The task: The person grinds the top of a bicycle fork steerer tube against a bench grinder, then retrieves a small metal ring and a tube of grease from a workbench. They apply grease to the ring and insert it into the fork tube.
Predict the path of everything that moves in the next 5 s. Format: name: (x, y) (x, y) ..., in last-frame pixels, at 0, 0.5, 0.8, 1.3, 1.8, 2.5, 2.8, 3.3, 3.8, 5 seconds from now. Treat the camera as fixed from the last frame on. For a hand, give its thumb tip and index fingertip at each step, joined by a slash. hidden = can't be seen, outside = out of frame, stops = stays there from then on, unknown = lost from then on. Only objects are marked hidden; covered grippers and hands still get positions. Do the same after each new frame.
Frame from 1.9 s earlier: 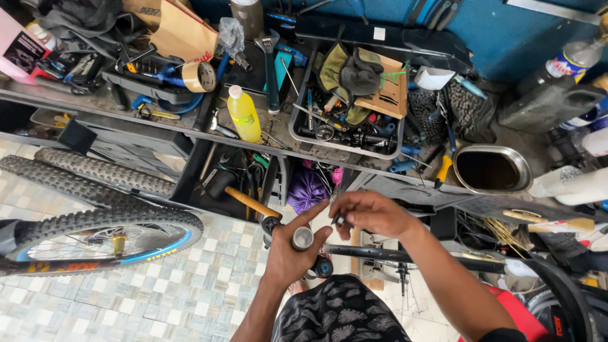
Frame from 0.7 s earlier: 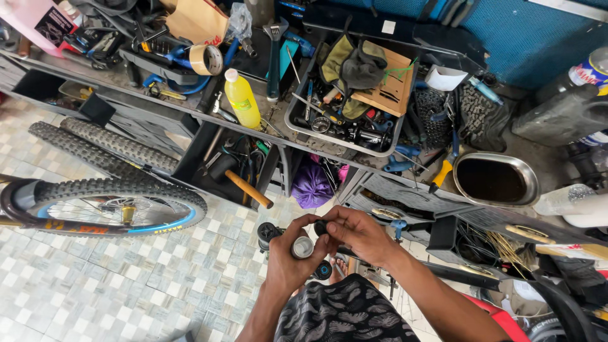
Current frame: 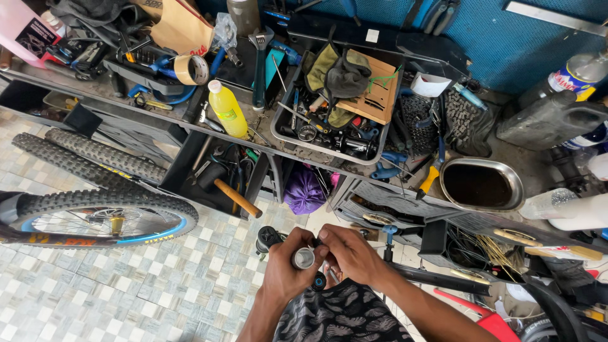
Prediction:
bicycle suspension fork: (304, 259) (290, 258) (285, 252) (279, 248) (278, 247) (283, 243) (293, 243) (288, 248) (285, 251) (227, 276)
black top cap with bolt: (318, 243) (315, 240) (313, 237) (310, 233) (307, 229) (312, 230) (313, 231) (323, 240) (320, 247) (262, 257)
left hand: (323, 248)/(311, 243) (306, 240)/(299, 238) (303, 236)/(300, 236) (302, 235)/(303, 234) (300, 232)/(298, 228) (304, 231)/(303, 230) (315, 235)/(307, 234) (315, 245)/(319, 229) (309, 250)/(313, 243) (251, 266)/(252, 258)
right hand: (324, 231)/(325, 254) (312, 224)/(307, 242) (308, 227)/(307, 232) (310, 252)/(305, 214) (315, 243)/(309, 216) (315, 235)/(310, 198) (321, 243)/(313, 221) (333, 239)/(325, 227) (329, 239)/(317, 229) (264, 250)/(240, 238)

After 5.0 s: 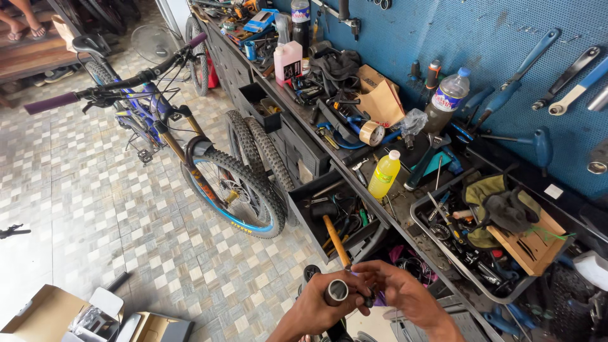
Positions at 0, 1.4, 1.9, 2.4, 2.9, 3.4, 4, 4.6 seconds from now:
bicycle suspension fork: (336, 293) (339, 293) (361, 297) (372, 302) (368, 304) (367, 304) stops
black top cap with bolt: (369, 300) (373, 305) (392, 316) (403, 330) (398, 331) (400, 333) stops
small metal star nut: hidden (377, 296) (396, 309) (412, 324) (408, 325) (408, 327) (413, 331) (414, 331)
left hand: (359, 299)/(364, 294) (364, 306)/(369, 302) (384, 314)/(391, 310) (396, 326)/(404, 323) (390, 327)/(398, 325) (393, 327)/(400, 326) (388, 330)/(396, 327) (387, 330)/(395, 329)
right hand: (373, 296)/(353, 272) (382, 307)/(369, 287) (400, 322)/(391, 302) (414, 340)/(406, 316) (411, 339)/(402, 316) outside/(404, 321) outside/(410, 327) outside/(407, 324)

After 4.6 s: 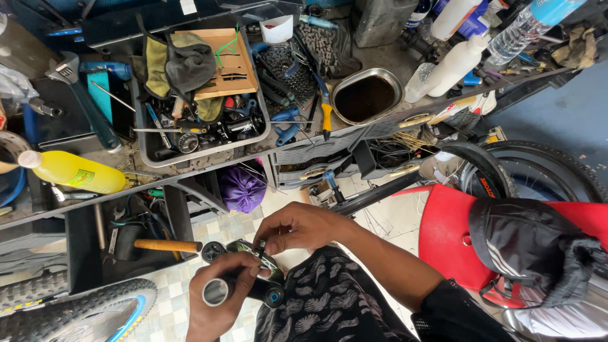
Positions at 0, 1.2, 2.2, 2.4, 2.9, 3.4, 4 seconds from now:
bicycle suspension fork: (218, 292) (269, 314) outside (438, 327) (427, 301) (433, 296) (448, 290)
black top cap with bolt: (260, 256) (298, 296) (457, 305) (452, 282) (432, 265) (444, 262) (456, 260)
small metal star nut: (261, 245) hidden (464, 300) (463, 276) (429, 248) (449, 247) (454, 244)
left hand: (254, 271)/(255, 263) (271, 318)/(269, 316) (453, 316)/(448, 305) (451, 296)/(446, 286) (438, 272)/(435, 262) (448, 268)/(442, 258) (466, 268)/(463, 257)
right hand: (271, 259)/(256, 245) (325, 262)/(315, 271) (475, 299)/(460, 296) (478, 274)/(450, 274) (436, 242)/(414, 255) (458, 234)/(434, 254) (460, 236)/(440, 247)

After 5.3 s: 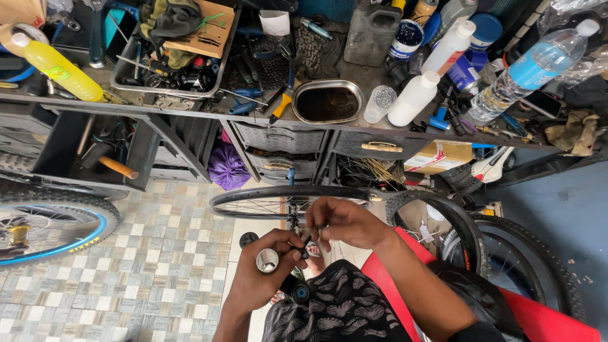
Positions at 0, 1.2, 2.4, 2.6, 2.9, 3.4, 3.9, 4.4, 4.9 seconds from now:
bicycle suspension fork: (268, 261) (272, 236) (281, 252) (288, 253) (292, 256) (290, 230) (281, 235) (275, 257) (287, 264)
black top cap with bolt: (304, 251) (301, 223) (383, 126) stops
grey and blue plastic pouch: hidden hidden hidden hidden hidden hidden hidden (346, 167) (358, 163)
left hand: (297, 255)/(301, 245) (297, 223)/(298, 213) (307, 234)/(310, 226) (309, 234)/(312, 227) (311, 237)/(314, 230) (309, 235)/(310, 228) (308, 247)/(309, 241) (305, 267)/(307, 263) (307, 250)/(313, 242)
right hand: (329, 228)/(325, 222) (320, 207)/(317, 197) (384, 132)/(390, 130) (375, 158)/(377, 161) (347, 169)/(345, 170) (348, 171)/(349, 170) (346, 172)/(349, 177) (349, 172)/(355, 174) (364, 158)/(368, 158)

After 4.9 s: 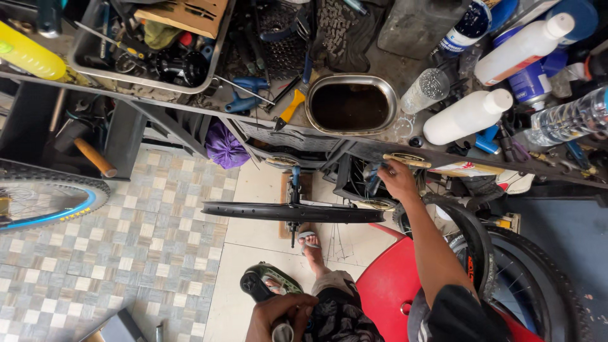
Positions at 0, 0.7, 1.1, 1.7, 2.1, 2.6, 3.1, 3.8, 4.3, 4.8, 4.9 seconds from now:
bicycle suspension fork: (280, 328) outside outside outside outside outside outside outside outside outside outside
grey and blue plastic pouch: (373, 175) (308, 311) (242, 336) outside (219, 340) outside outside outside (185, 328) (217, 318) (220, 322)
left hand: (306, 310)/(313, 299) outside/(281, 301) outside/(233, 329) outside/(220, 333) outside/(213, 338) outside outside outside outside outside/(180, 328) outside/(184, 335)
right hand: (381, 171)/(385, 169) (301, 274)/(319, 270) (285, 327)/(297, 308) outside (230, 341)/(245, 337) outside outside outside/(209, 338) (224, 322)/(231, 311) (240, 327)/(220, 311) (238, 329)/(223, 314)

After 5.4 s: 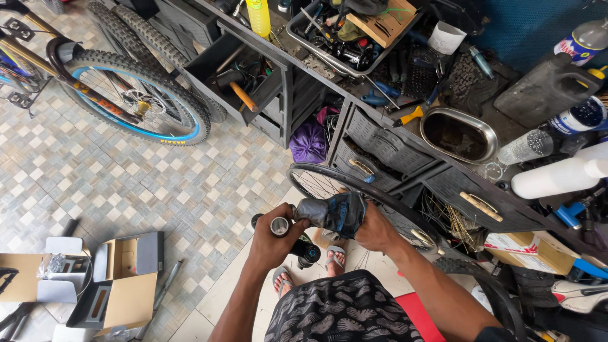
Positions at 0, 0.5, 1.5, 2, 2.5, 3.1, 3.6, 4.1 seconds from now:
bicycle suspension fork: (279, 227) (283, 227) (293, 220) (306, 216) (297, 220) (294, 228) (289, 231) (285, 230)
grey and blue plastic pouch: (333, 213) (335, 217) (347, 199) (352, 184) (445, 66) (422, 68) stops
blue cylindrical star nut tool: hidden hidden (390, 201) (367, 205) (434, 85) (410, 94) (415, 90) (309, 205)
left hand: (306, 222)/(291, 228) (308, 223)/(298, 212) (321, 215)/(321, 198) (335, 209)/(328, 188) (325, 206)/(323, 193) (318, 213)/(318, 207) (317, 215)/(310, 199) (315, 220)/(302, 190)
right hand: (338, 220)/(333, 207) (341, 233)/(341, 213) (413, 200)/(395, 188) (381, 200)/(370, 193) (438, 81)/(443, 72) (412, 91)/(416, 84) (429, 92)/(421, 86) (324, 209)/(318, 190)

